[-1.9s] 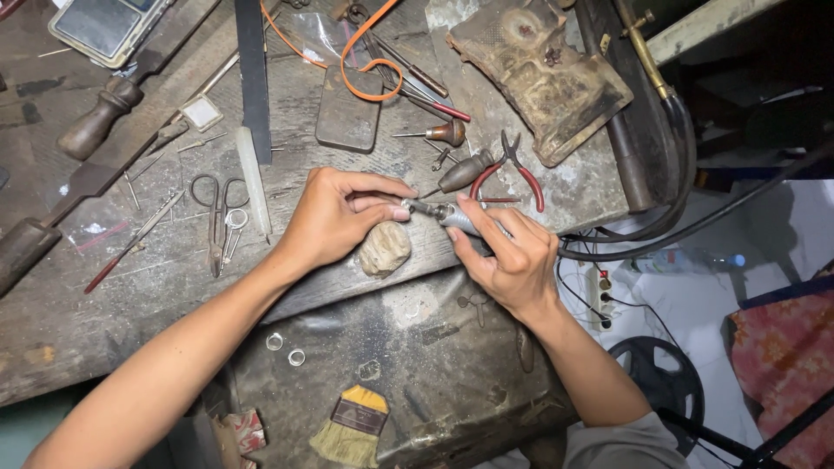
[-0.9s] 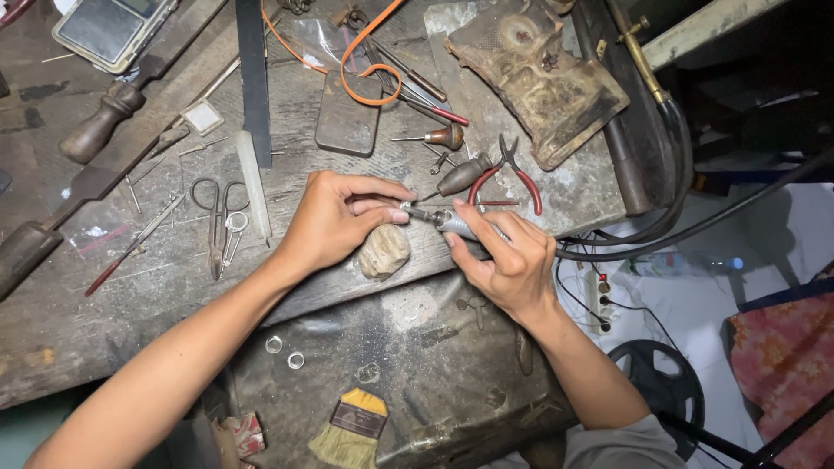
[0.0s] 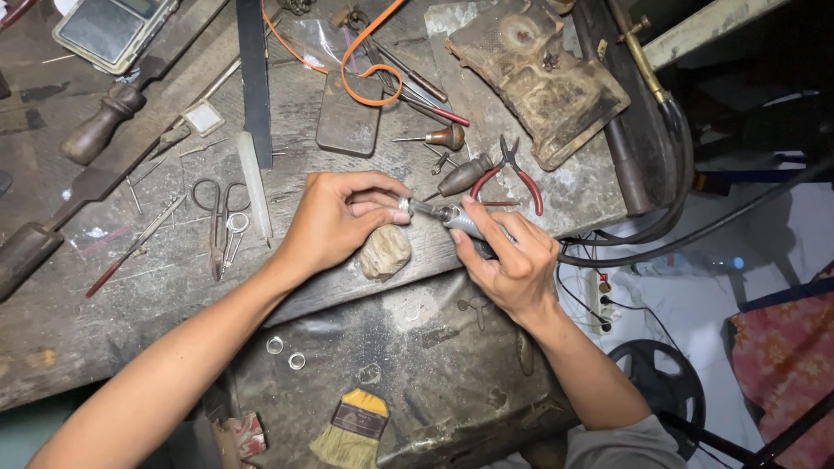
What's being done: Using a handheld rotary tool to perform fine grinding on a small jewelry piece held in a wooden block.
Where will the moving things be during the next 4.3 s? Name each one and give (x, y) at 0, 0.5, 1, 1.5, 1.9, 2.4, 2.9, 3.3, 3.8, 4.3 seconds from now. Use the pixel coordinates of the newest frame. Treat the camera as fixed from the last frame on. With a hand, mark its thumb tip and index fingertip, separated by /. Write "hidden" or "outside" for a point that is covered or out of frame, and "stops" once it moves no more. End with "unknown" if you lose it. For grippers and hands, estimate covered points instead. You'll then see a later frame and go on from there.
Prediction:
left hand: (403, 219)/(407, 192) (404, 217)/(398, 200) (405, 219)/(388, 200) (406, 214)/(404, 194) (402, 211)/(403, 200) (405, 214)/(404, 169) (402, 213)/(407, 185) stops

